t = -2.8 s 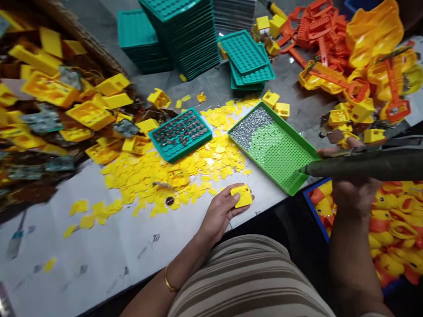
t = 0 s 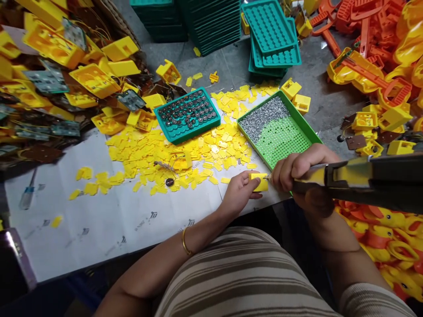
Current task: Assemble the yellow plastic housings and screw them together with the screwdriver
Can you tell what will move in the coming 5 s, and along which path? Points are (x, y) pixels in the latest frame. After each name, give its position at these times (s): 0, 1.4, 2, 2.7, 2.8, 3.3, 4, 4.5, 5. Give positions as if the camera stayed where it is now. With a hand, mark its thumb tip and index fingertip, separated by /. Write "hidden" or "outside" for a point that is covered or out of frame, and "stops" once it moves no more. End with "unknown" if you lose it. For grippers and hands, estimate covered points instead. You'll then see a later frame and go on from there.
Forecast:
electric screwdriver: (360, 179) (327, 179) stops
teal tray of button batteries: (187, 114) (187, 114) (181, 119) (184, 110) (184, 108) (190, 107) (192, 104) (197, 97) (192, 108)
left hand: (265, 178)/(264, 176) (101, 267)/(102, 285) (156, 122)/(162, 120) (158, 110)/(152, 108) (159, 108)/(154, 107) (159, 113)/(162, 116) (168, 104)/(173, 108) (174, 93)/(179, 97) (178, 108)/(177, 115)

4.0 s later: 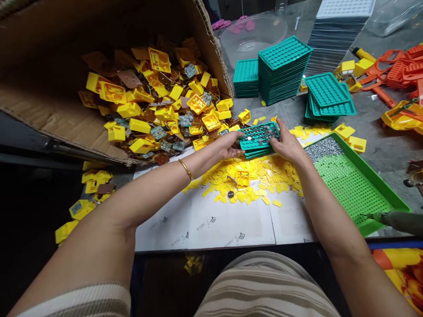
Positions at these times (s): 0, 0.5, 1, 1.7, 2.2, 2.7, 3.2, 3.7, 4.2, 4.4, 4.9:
yellow plastic housing: (243, 178) (243, 178) (243, 178) (243, 178) (238, 180) (227, 178) (240, 200) (257, 221) (259, 213) (259, 209) (263, 213)
small round black speaker: (230, 194) (230, 194) (230, 194) (230, 194) (230, 194) (252, 198) (274, 203) (285, 215) (283, 216) (291, 210) (290, 211)
small circuit board: hidden hidden hidden hidden hidden (234, 184) (251, 203) (267, 223) (267, 202) (267, 194) (264, 194)
left hand: (245, 136)/(247, 138) (249, 129)/(251, 131) (250, 139)/(248, 143) (242, 146)/(244, 148) (232, 182)/(235, 169) (226, 171)/(236, 164) (243, 195)/(243, 185) (255, 213)/(258, 211) (261, 216)/(256, 201) (268, 221)/(257, 199) (262, 209)/(260, 200)
right hand: (271, 140)/(276, 119) (273, 136)/(279, 117) (268, 145)/(275, 127) (268, 166)/(264, 153) (245, 185)/(235, 163) (246, 198)/(238, 175) (275, 206)/(268, 197) (285, 224)/(280, 212) (287, 218)/(285, 215) (290, 213)/(288, 209) (292, 206)/(287, 210)

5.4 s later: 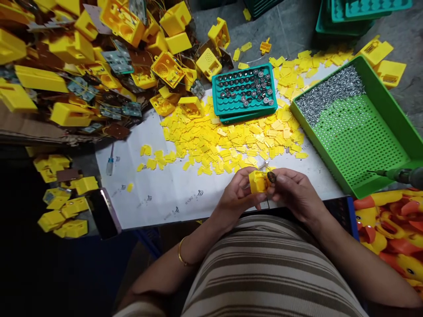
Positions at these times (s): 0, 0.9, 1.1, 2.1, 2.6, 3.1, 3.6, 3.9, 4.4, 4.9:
yellow plastic housing: (258, 182) (261, 177) (263, 178) (257, 183) (261, 198) (260, 193) (260, 182) (259, 186) stops
small round black speaker: (272, 177) (264, 179) (264, 180) (262, 186) (261, 203) hidden hidden hidden hidden hidden
small circuit board: (263, 166) (257, 159) (258, 160) (257, 164) (270, 172) (269, 173) hidden hidden hidden hidden
left hand: (264, 192)/(256, 174) (258, 184)/(256, 164) (261, 185)/(259, 166) (268, 192)/(252, 174) (270, 196)/(268, 190) (271, 191)/(269, 184) (256, 184)/(261, 170) (262, 191)/(262, 177) (260, 197)/(262, 178) (262, 199)/(265, 182)
right hand: (276, 176)/(270, 177) (266, 184)/(268, 182) (269, 184)/(273, 186) (284, 175)/(278, 163) (269, 176)/(262, 167) (266, 174)/(267, 163) (270, 200)/(258, 198) (271, 209)/(260, 206) (267, 216)/(255, 205) (273, 216)/(260, 205)

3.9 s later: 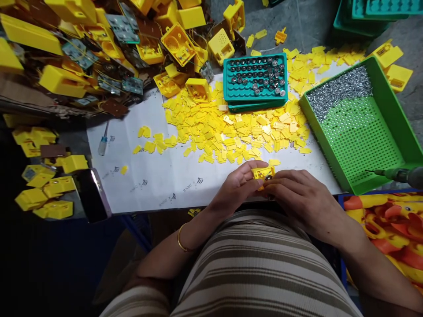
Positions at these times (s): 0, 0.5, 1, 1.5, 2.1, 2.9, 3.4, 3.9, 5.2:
electric screwdriver: (409, 178) (409, 178) (409, 178) (409, 178) (409, 178) (409, 178) (409, 178) hidden outside
yellow plastic housing: (263, 176) (263, 177) (265, 179) (267, 183) (268, 183) (268, 184) (264, 182) (296, 177) (311, 168)
small circuit board: hidden hidden hidden hidden (267, 195) (270, 190) (264, 183) (296, 177) (311, 168)
left hand: (267, 180)/(267, 167) (264, 185)/(267, 168) (267, 187)/(270, 172) (266, 192)/(272, 176) (267, 189)/(272, 173) (272, 198)/(272, 175) (272, 186)/(270, 171) (304, 178)/(298, 167) (316, 168)/(314, 160)
right hand: (274, 198)/(263, 195) (270, 205)/(259, 193) (276, 205)/(263, 194) (278, 210)/(260, 199) (281, 201)/(266, 190) (278, 189)/(271, 191) (273, 186)/(270, 181) unknown

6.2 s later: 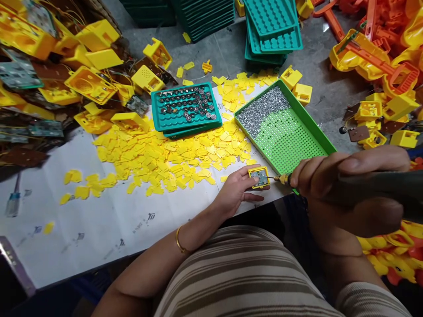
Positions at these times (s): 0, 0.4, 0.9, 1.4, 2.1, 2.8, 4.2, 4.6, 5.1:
electric screwdriver: (367, 192) (374, 195) (366, 226) (360, 229) stops
yellow plastic housing: (258, 178) (256, 176) (252, 176) (250, 178) (248, 166) (247, 168) (241, 178) (242, 179) (241, 173)
small circuit board: (259, 178) (257, 176) (253, 176) (252, 177) (252, 172) (251, 175) (239, 189) (242, 181) (242, 173)
left hand: (260, 179)/(262, 168) (257, 177)/(258, 166) (254, 178)/(254, 167) (255, 180)/(255, 164) (242, 164)/(244, 152) (241, 164)/(247, 157) (245, 180)/(241, 171) (240, 173)/(243, 167) (245, 172)/(239, 162)
right hand: (388, 211)/(349, 174) (356, 209)/(339, 181) (347, 217)/(302, 205) (261, 183)/(250, 167) (260, 176)/(258, 174) (260, 178)/(256, 174) (253, 191)/(245, 186) (253, 180)/(245, 176) (292, 143)/(266, 145)

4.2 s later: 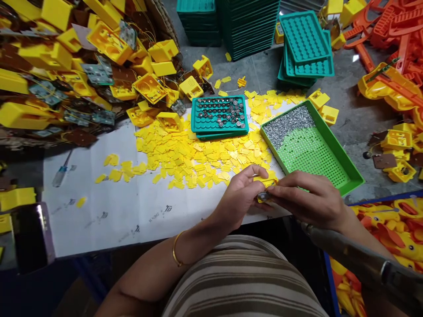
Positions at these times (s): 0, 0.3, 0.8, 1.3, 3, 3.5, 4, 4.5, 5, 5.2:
electric screwdriver: (373, 267) (373, 267) (373, 267) (391, 239) hidden outside (376, 197) stops
yellow plastic housing: (266, 186) (266, 187) (264, 180) (265, 186) (264, 205) (259, 198) (242, 196) (220, 196) (214, 191) (213, 192)
small circuit board: (263, 195) (266, 188) (265, 180) (266, 186) (265, 206) (259, 199) hidden hidden hidden hidden
left hand: (269, 188)/(266, 179) (267, 180)/(267, 175) (270, 180)/(262, 170) (269, 187)/(266, 173) (271, 208)/(272, 197) (248, 190)/(261, 187) (243, 209)/(248, 180) (220, 201)/(230, 182) (215, 194)/(221, 179) (215, 194)/(220, 180)
right hand: (277, 200)/(270, 194) (277, 190)/(270, 184) (323, 159)/(294, 157) (332, 236)/(332, 204) unknown

